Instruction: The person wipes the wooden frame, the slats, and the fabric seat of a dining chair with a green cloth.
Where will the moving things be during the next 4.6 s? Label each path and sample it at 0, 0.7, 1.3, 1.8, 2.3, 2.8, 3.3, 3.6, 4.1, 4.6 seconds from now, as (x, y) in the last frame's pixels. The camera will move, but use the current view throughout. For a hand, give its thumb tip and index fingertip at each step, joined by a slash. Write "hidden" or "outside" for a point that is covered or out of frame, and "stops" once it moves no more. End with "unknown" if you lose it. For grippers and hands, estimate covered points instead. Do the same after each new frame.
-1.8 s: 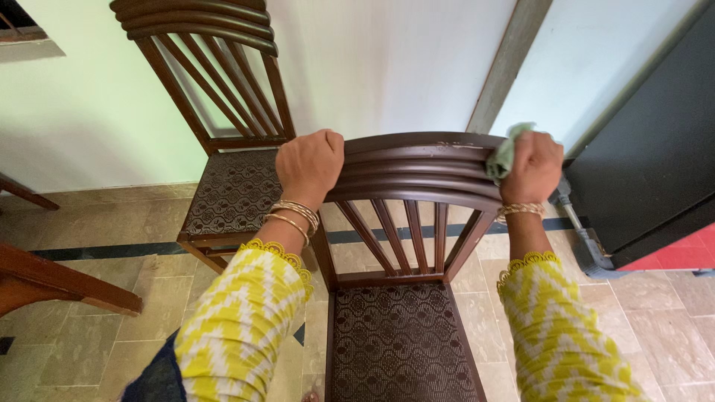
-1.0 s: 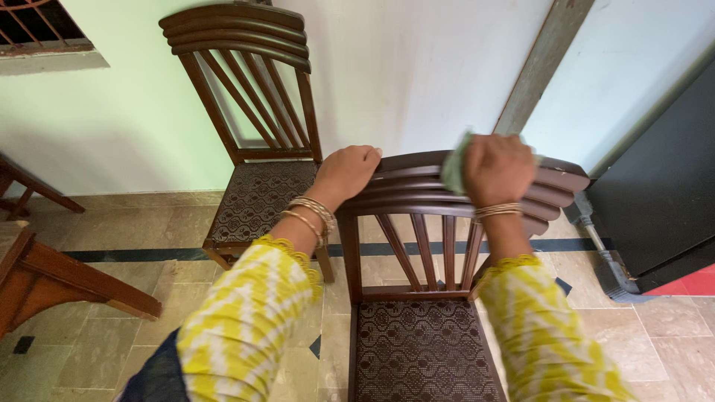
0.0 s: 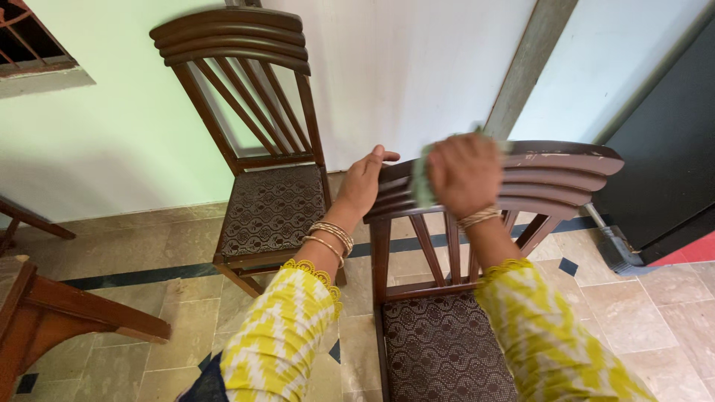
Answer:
green cloth: (430, 174) (447, 172) (490, 341) (536, 382) (494, 354) (463, 295) (492, 290) (504, 308) (498, 284) (544, 369)
left hand: (379, 148)/(399, 160) (386, 154)/(400, 169) (361, 290)/(349, 274) outside outside/(414, 361) outside/(407, 358) outside/(404, 360) outside/(404, 361) outside/(405, 359) outside/(409, 352)
right hand: (432, 150)/(436, 151) (406, 194)/(406, 165) (501, 333)/(510, 330) (543, 394)/(550, 365) (511, 382)/(487, 358) (468, 313)/(448, 295) (500, 297)/(493, 283) (514, 319)/(507, 304) (507, 298)/(496, 283) (552, 394)/(540, 372)

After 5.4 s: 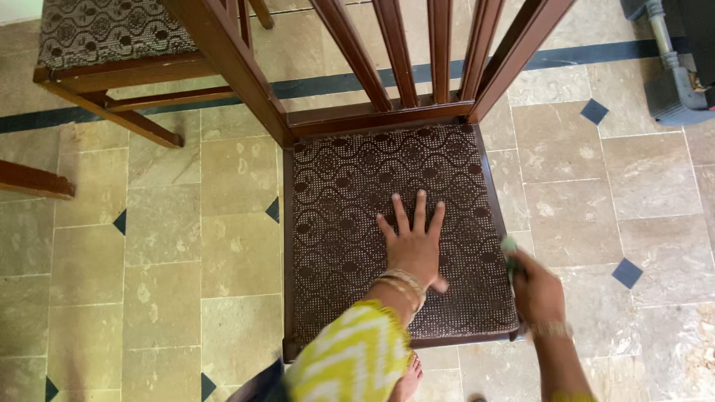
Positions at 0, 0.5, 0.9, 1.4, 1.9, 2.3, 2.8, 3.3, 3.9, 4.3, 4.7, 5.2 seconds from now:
green cloth: (509, 252) (492, 191) (508, 240) (483, 143) (505, 227) (494, 183) (515, 205) (287, 194) (289, 227) (297, 167) (297, 207) (293, 185)
left hand: (448, 291)/(438, 196) (446, 300)/(440, 206) (449, 299)/(441, 205) (450, 297)/(442, 204) (451, 298)/(442, 204) (450, 296)/(442, 202) (454, 290)/(447, 201) (295, 207)/(282, 189) (297, 251)/(292, 224) (299, 190)/(303, 173) (301, 224)/(303, 210) (295, 199)/(299, 185)
right hand: (516, 270)/(512, 250) (503, 199)/(493, 183) (513, 253)/(510, 231) (493, 152)/(483, 137) (511, 238)/(507, 222) (505, 185)/(497, 171) (521, 213)/(521, 194) (331, 211)/(335, 179) (333, 207)/(346, 174) stops

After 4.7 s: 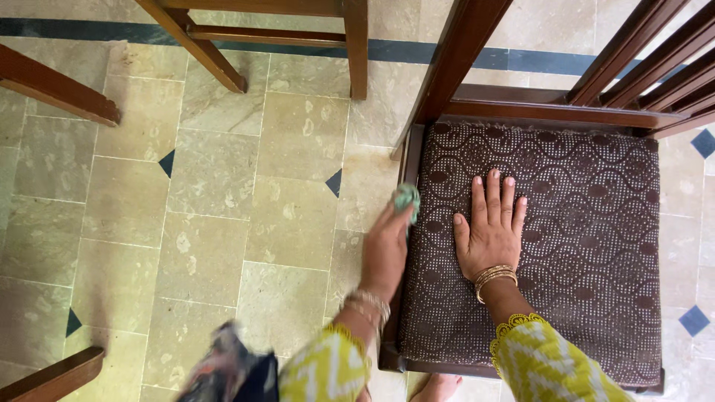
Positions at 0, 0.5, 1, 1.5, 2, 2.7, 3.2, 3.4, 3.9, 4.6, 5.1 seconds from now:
green cloth: (407, 201) (410, 175) (408, 177) (405, 245) (412, 225) (403, 287) (433, 384) (473, 374) (662, 356) (545, 337) (560, 341)
left hand: (409, 222)/(414, 206) (409, 191)/(416, 176) (409, 191)/(413, 181) (409, 265)/(414, 250) (411, 244)/(414, 226) (398, 295)/(406, 280) (428, 401)/(430, 377) (474, 394)/(470, 373) (466, 342)/(455, 290) (457, 337)/(448, 284) (461, 333)/(446, 281)
right hand: (459, 214)/(480, 177) (460, 215)/(481, 178) (460, 215)/(481, 178) (466, 215)/(487, 177) (467, 220)/(488, 183) (446, 315)/(466, 266) (440, 337)/(457, 292) (482, 397)/(486, 357) (645, 354)/(687, 356) (566, 362)/(550, 338) (544, 359)/(547, 338)

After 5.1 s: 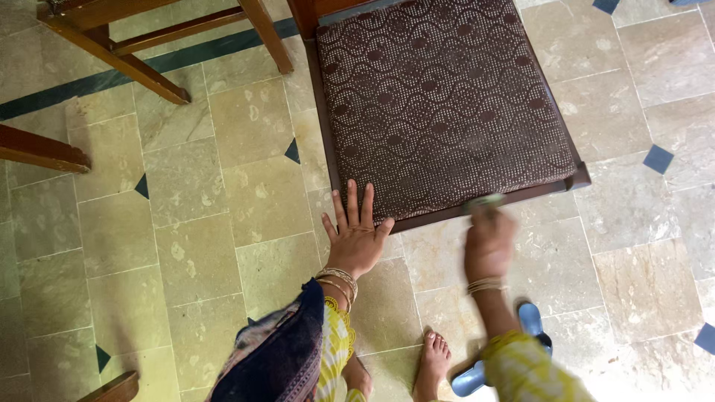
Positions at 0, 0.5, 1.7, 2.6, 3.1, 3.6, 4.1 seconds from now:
green cloth: (484, 204) (424, 222) hidden (387, 239) (505, 212) (498, 219) (491, 228)
right hand: (478, 226)/(471, 205) (443, 238)/(429, 223) (406, 254)/(389, 240) (379, 255)/(375, 241) (521, 215)/(509, 212) (393, 253)/(386, 240) (504, 244)/(502, 224)

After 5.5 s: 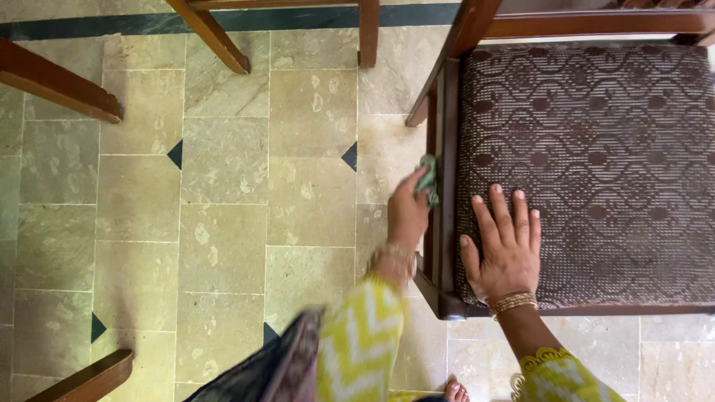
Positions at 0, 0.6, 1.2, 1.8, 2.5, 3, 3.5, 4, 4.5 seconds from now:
green cloth: (428, 180) (423, 245) (420, 256) (422, 167) (431, 163) (424, 231) (427, 146) (423, 215) (424, 102)
left hand: (426, 194)/(425, 170) (428, 252)/(430, 244) (426, 270)/(430, 257) (423, 197)/(425, 181) (429, 147)/(434, 152) (426, 240)/(430, 228) (430, 145)/(433, 137) (424, 233)/(433, 215) (426, 107)/(429, 107)

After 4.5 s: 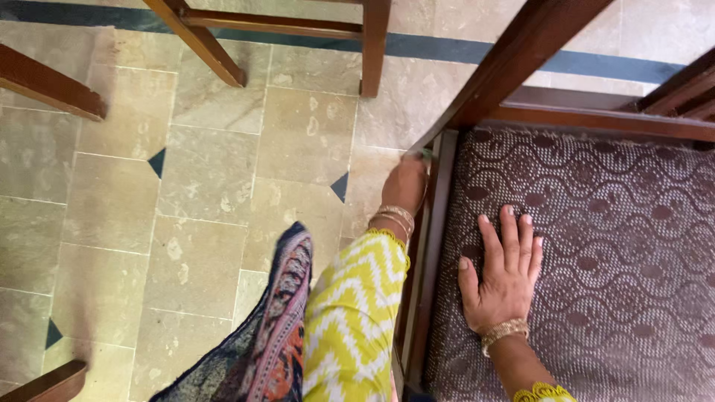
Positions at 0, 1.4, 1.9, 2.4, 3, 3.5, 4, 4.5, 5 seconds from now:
green cloth: (422, 154) (413, 251) (390, 335) (439, 250) (423, 362) (441, 248) (431, 302) (442, 220) (441, 204)
left hand: (424, 161)/(427, 158) (410, 269)/(418, 252) (389, 341)/(388, 318) (435, 259)/(440, 239) (423, 382)/(429, 362) (441, 265)/(445, 244) (430, 315)/(435, 295) (440, 237)/(444, 216) (439, 220)/(444, 197)
right hand: (465, 257)/(484, 217) (472, 257)/(493, 215) (476, 270)/(501, 229) (472, 282)/(503, 241) (473, 285)/(503, 245) (472, 287)/(501, 246) (471, 285)/(501, 245) (468, 288)/(499, 246) (466, 290)/(497, 250)

